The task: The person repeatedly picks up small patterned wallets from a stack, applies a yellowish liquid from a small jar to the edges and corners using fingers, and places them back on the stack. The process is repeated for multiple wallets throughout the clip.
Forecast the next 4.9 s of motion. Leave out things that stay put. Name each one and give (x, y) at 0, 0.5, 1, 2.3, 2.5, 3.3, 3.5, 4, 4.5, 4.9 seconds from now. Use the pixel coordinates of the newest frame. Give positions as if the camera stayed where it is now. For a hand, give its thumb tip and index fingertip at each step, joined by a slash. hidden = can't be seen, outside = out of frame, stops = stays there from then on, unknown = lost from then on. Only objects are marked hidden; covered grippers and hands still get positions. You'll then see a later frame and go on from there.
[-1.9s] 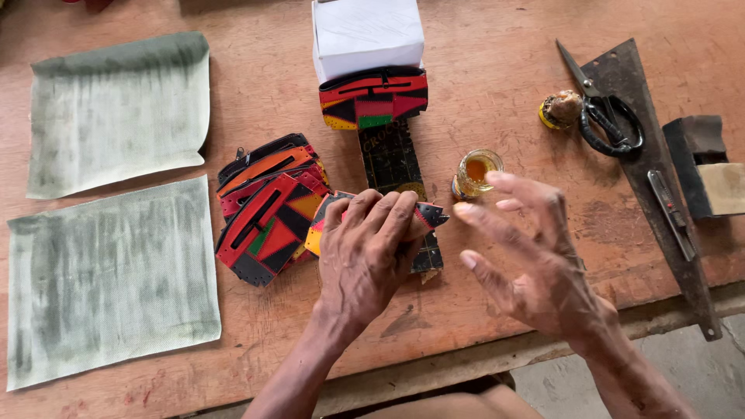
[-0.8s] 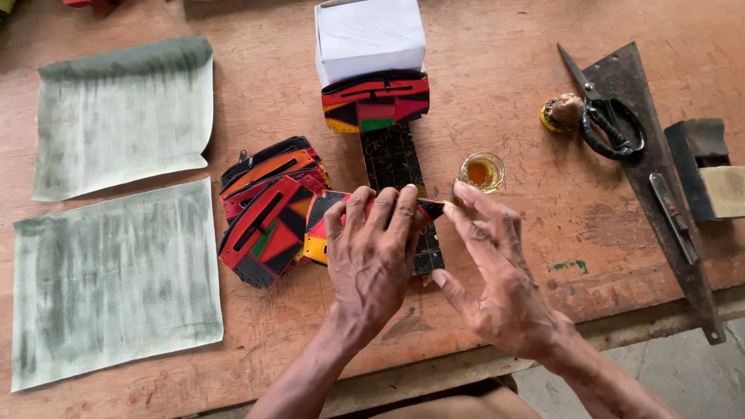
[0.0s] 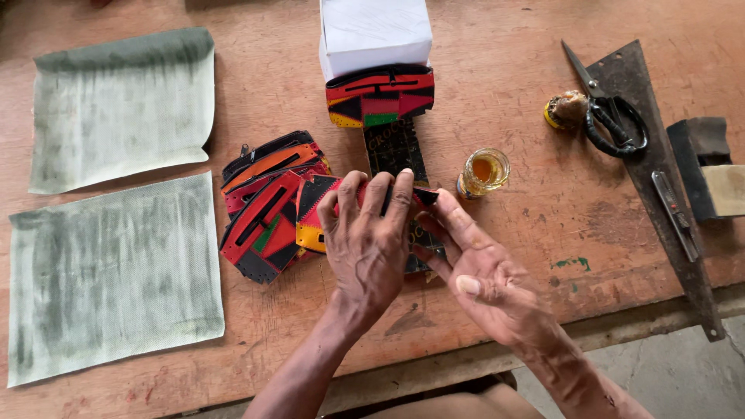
patchwork wallet with yellow band: (363, 212) (359, 215) (414, 265) (432, 260) (433, 250) (392, 241) (400, 236) (416, 245) (409, 244) (398, 226)
left hand: (406, 208)/(404, 170) (392, 226)/(399, 173) (439, 311)/(441, 221) (463, 274)/(422, 171) (443, 262)/(434, 198) (412, 231)/(376, 240) (424, 228)/(395, 230) (436, 234)/(409, 238) (429, 229)/(403, 234) (417, 216)/(392, 215)
right hand: (467, 283)/(439, 198) (427, 267)/(437, 195) (444, 276)/(501, 167) (464, 251)/(483, 167) (486, 253)/(495, 166) (505, 203)/(498, 169) (518, 208)/(516, 186) (459, 261)/(447, 222) (477, 233)/(463, 202) (420, 302)/(438, 205)

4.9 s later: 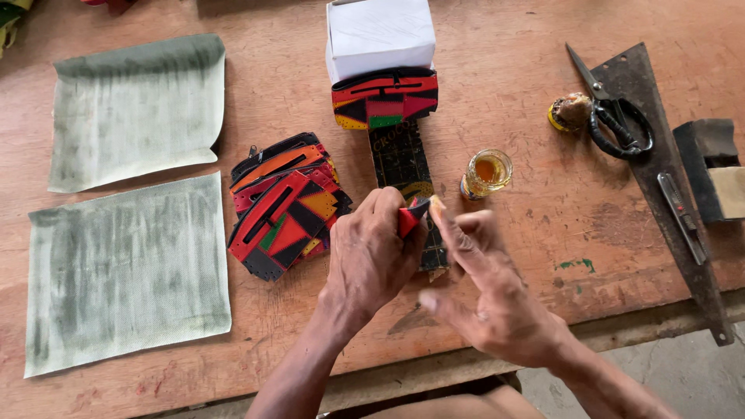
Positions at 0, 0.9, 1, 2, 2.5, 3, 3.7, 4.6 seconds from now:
patchwork wallet with yellow band: (402, 227) (406, 239) (417, 249) (424, 134) (408, 97) (397, 107) stops
patchwork wallet with red band: (284, 225) (284, 225) (284, 225) (284, 225) (284, 225) (284, 225) (318, 244) (409, 246)
left hand: (421, 218)/(396, 216) (426, 215)/(399, 219) (434, 221)/(411, 220) (385, 145)/(395, 128) (386, 96)/(396, 80) (382, 102)/(378, 75) (329, 216)/(309, 193) (440, 252)/(416, 201)
right hand: (424, 303)/(441, 207) (597, 284)/(559, 158) (473, 270)/(525, 160) (502, 233)/(503, 182) (532, 238)/(538, 190) (524, 237)/(533, 189) (483, 239)/(509, 175) (506, 219)/(501, 176)

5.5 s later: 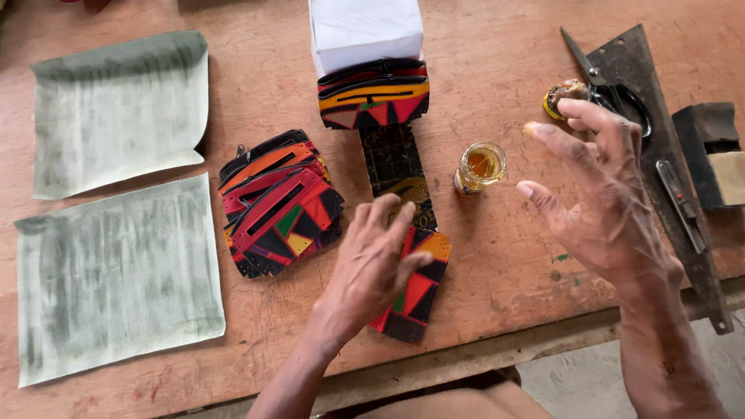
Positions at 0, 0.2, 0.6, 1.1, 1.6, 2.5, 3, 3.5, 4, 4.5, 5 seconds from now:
patchwork wallet with red band: (410, 283) (405, 291) (409, 266) (429, 244) (401, 233) (399, 222) (387, 215) (386, 207) (431, 245) (433, 269) (359, 233)
left hand: (425, 254)/(408, 209) (422, 261)/(410, 235) (407, 233)/(403, 209) (454, 256)/(420, 185) (410, 234)/(409, 196) (401, 229)/(404, 181) (393, 209)/(394, 172) (398, 209)/(389, 162) (409, 249)/(411, 200) (458, 319)/(463, 241) (414, 232)/(387, 184)
right hand: (518, 195)/(524, 136) (514, 199)/(507, 154) (557, 181)/(591, 143) (449, 239)/(482, 175) (441, 265)/(451, 213) (432, 281)/(445, 202) (466, 301)/(435, 190) (498, 290)/(470, 176) (451, 229)/(503, 145) (444, 243)/(484, 142) (485, 208)/(481, 171)

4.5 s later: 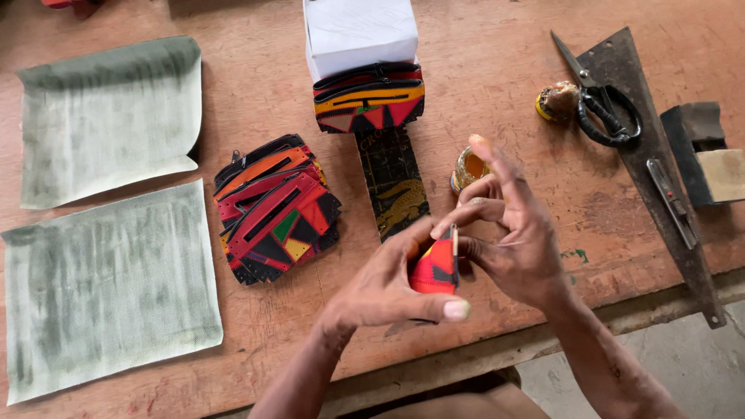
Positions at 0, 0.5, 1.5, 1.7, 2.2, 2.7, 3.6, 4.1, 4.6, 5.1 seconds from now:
patchwork wallet with red band: (434, 265) (359, 230) (359, 189) (353, 189) (352, 188) (351, 190) (349, 190) (395, 206) (392, 221) (372, 222)
left hand: (460, 315)/(464, 238) (414, 229)/(387, 181) (397, 187)/(399, 141) (390, 184)/(396, 145) (382, 180)/(392, 143) (383, 175)/(389, 141) (384, 178)/(391, 143) (435, 224)/(394, 157) (388, 200)/(354, 148) (409, 215)/(360, 166)
right hand: (445, 240)/(483, 139) (483, 206)/(480, 168) (429, 247)/(432, 173) (443, 213)/(431, 169) (411, 264)/(425, 169) (423, 247)/(439, 158) (422, 263)/(433, 166) (432, 223)/(479, 150) (439, 257)/(486, 195) (485, 215)/(490, 165)

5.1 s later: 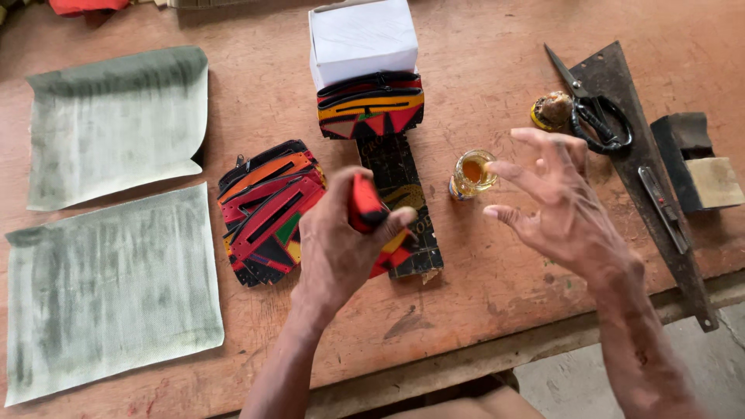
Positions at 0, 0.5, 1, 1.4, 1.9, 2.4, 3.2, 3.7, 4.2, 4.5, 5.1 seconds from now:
patchwork wallet with red band: (375, 225) (392, 237) (396, 220) (402, 216) (400, 213) (398, 218) (401, 218) (396, 209) (392, 203) (395, 201) (387, 253)
left hand: (411, 218)/(364, 171) (426, 238)/(396, 183) (417, 216)/(407, 187) (414, 214)/(409, 183) (417, 212)/(409, 182) (412, 216)/(402, 183) (415, 221)/(407, 186) (408, 218)/(405, 175) (400, 206)/(402, 169) (399, 203)/(404, 165) (420, 243)/(420, 206)
right hand: (484, 219)/(489, 171) (488, 210)/(486, 175) (503, 199)/(514, 168) (441, 277)/(447, 198) (455, 244)/(446, 203) (487, 217)/(489, 176) (463, 242)/(469, 185) (440, 261)/(450, 187) (427, 287)/(443, 180) (423, 281)/(434, 188) (464, 253)/(459, 211)

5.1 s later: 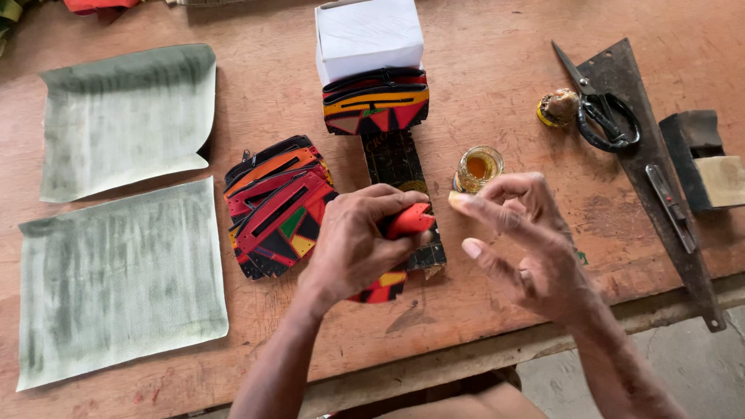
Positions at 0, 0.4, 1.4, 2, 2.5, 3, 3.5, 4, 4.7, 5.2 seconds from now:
patchwork wallet with red band: (390, 247) (376, 297) (448, 259) (399, 218) (406, 218) (420, 217) (416, 212) (413, 202) (396, 205) (406, 217)
left hand: (423, 238)/(423, 200) (430, 299)/(438, 269) (400, 247)/(467, 221) (433, 230)/(400, 195) (434, 215)/(409, 204) (454, 220)/(424, 222) (442, 210)/(411, 203) (435, 200)/(404, 194) (390, 166)/(392, 172) (407, 241)/(400, 198)
right hand: (467, 248)/(461, 205) (469, 266)/(443, 253) (455, 249)/(484, 153) (498, 206)/(487, 167) (514, 207)/(514, 176) (461, 265)/(457, 199) (478, 225)/(486, 167) (432, 311)/(446, 190) (400, 268)/(454, 187) (442, 228)/(463, 176)

